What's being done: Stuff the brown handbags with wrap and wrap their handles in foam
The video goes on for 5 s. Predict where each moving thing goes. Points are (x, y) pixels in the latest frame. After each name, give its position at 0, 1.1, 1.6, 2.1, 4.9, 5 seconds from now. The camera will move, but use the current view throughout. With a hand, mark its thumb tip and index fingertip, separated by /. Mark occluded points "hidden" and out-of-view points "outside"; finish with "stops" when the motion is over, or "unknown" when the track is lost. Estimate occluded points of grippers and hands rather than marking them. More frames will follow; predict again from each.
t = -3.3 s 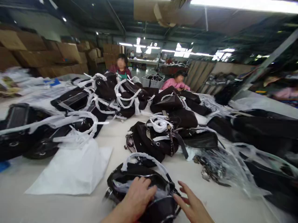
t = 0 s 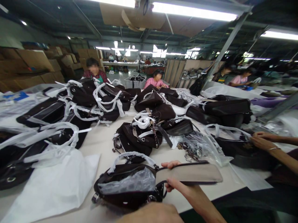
dark brown handbag with foam-wrapped handles: (130, 185) (131, 188) (130, 185) (128, 182) (110, 190) (109, 191)
left hand: outside (134, 189)/(135, 190) (153, 186)/(154, 180) (160, 193)/(163, 185) (77, 218)/outside (73, 213)/(78, 210)
right hand: (169, 177)/(169, 169) (162, 184)/(159, 177) (162, 183)/(167, 193) (173, 182)/(164, 181) (104, 214)/(94, 215) (101, 220)/(97, 214)

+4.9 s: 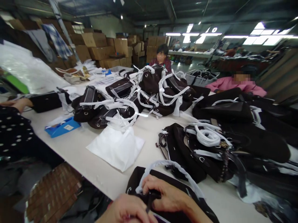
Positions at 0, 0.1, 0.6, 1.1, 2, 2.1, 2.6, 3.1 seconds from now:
dark brown handbag with foam-wrapped handles: (168, 197) (165, 195) (165, 197) (165, 197) (167, 199) (170, 201) (168, 191) (165, 187)
left hand: (141, 201)/(143, 210) (135, 188)/(137, 187) (134, 204)/(141, 195) (148, 213)/(152, 190) (161, 200)/(160, 206) (149, 174)/(147, 182) (128, 161)/(126, 152) (152, 181)/(167, 173)
right hand: (154, 210)/(145, 202) (149, 213)/(147, 203) (143, 191)/(141, 192) (167, 215)/(156, 172) (175, 219)/(165, 178) (177, 206)/(170, 181) (201, 185)/(197, 184) (189, 219)/(198, 216)

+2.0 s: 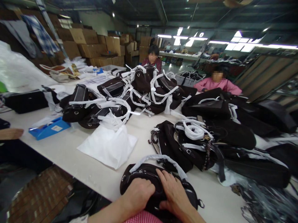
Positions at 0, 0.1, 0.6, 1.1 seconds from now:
dark brown handbag with foam-wrapped handles: (158, 189) (160, 190) (158, 180) (156, 179)
left hand: (153, 190)/(152, 195) (140, 167)/(138, 174) (121, 156)/(119, 149) (145, 175)/(158, 166)
right hand: (166, 207)/(156, 171) (167, 195)/(161, 173) (186, 173)/(184, 173) (177, 205)/(186, 201)

